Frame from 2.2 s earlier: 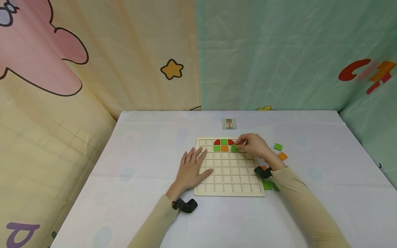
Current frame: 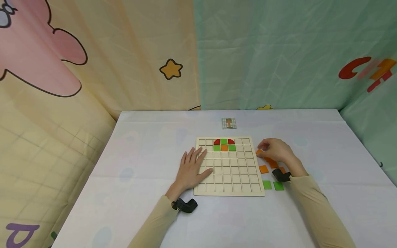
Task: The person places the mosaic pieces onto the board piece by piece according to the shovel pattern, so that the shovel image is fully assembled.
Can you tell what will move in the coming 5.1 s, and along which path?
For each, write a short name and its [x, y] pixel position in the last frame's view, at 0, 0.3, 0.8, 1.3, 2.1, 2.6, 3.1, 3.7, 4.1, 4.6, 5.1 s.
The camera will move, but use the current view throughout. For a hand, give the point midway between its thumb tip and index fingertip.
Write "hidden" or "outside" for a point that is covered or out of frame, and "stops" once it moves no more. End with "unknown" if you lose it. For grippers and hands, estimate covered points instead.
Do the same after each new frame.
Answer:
orange square tile: [259, 153] [260, 152] [260, 152] [248, 148] [219, 155] stops
right hand: [258, 153] [259, 154] [260, 153] [249, 149] [220, 154] [217, 154] [218, 155] [246, 151] [263, 157] [267, 159] [265, 155]

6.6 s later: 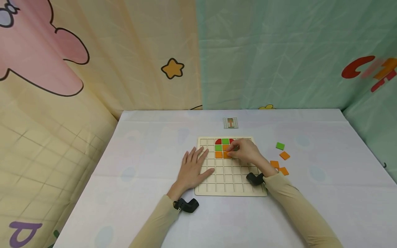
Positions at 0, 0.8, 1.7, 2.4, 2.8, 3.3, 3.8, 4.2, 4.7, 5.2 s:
orange square tile: hidden hidden [265, 169] [266, 163] [266, 162] [262, 153] [239, 153] [235, 154] stops
right hand: [226, 154] [228, 155] [263, 168] [265, 164] [265, 163] [260, 153] [239, 151] [234, 152] [234, 156] [254, 153]

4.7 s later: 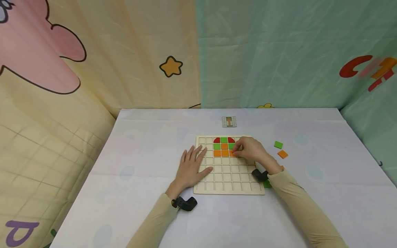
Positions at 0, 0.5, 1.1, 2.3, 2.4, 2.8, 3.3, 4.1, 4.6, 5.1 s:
orange square tile: [273, 163] [273, 163] [273, 162] [266, 154] [259, 157] [235, 159] [226, 160] stops
right hand: [233, 154] [253, 152] [269, 164] [263, 155] [258, 156] [235, 158] [225, 159] [225, 160] [250, 158] [271, 172]

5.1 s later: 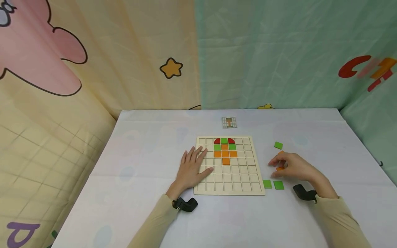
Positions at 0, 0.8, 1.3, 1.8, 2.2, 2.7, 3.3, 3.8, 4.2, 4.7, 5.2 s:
orange square tile: [280, 169] [282, 169] [283, 168] [252, 166] [229, 169] stops
right hand: [271, 172] [280, 171] [280, 172] [253, 167] [231, 169] [227, 169] [227, 168] [260, 151] [278, 151] [282, 154] [279, 156]

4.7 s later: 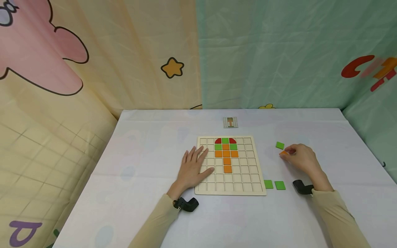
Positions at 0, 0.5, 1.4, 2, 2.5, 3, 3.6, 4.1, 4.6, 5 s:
orange square tile: [284, 154] [282, 155] [240, 173] [228, 177] stops
right hand: [283, 155] [280, 157] [240, 172] [228, 178] [228, 179] [234, 173] [267, 143] [279, 142] [278, 145] [278, 147]

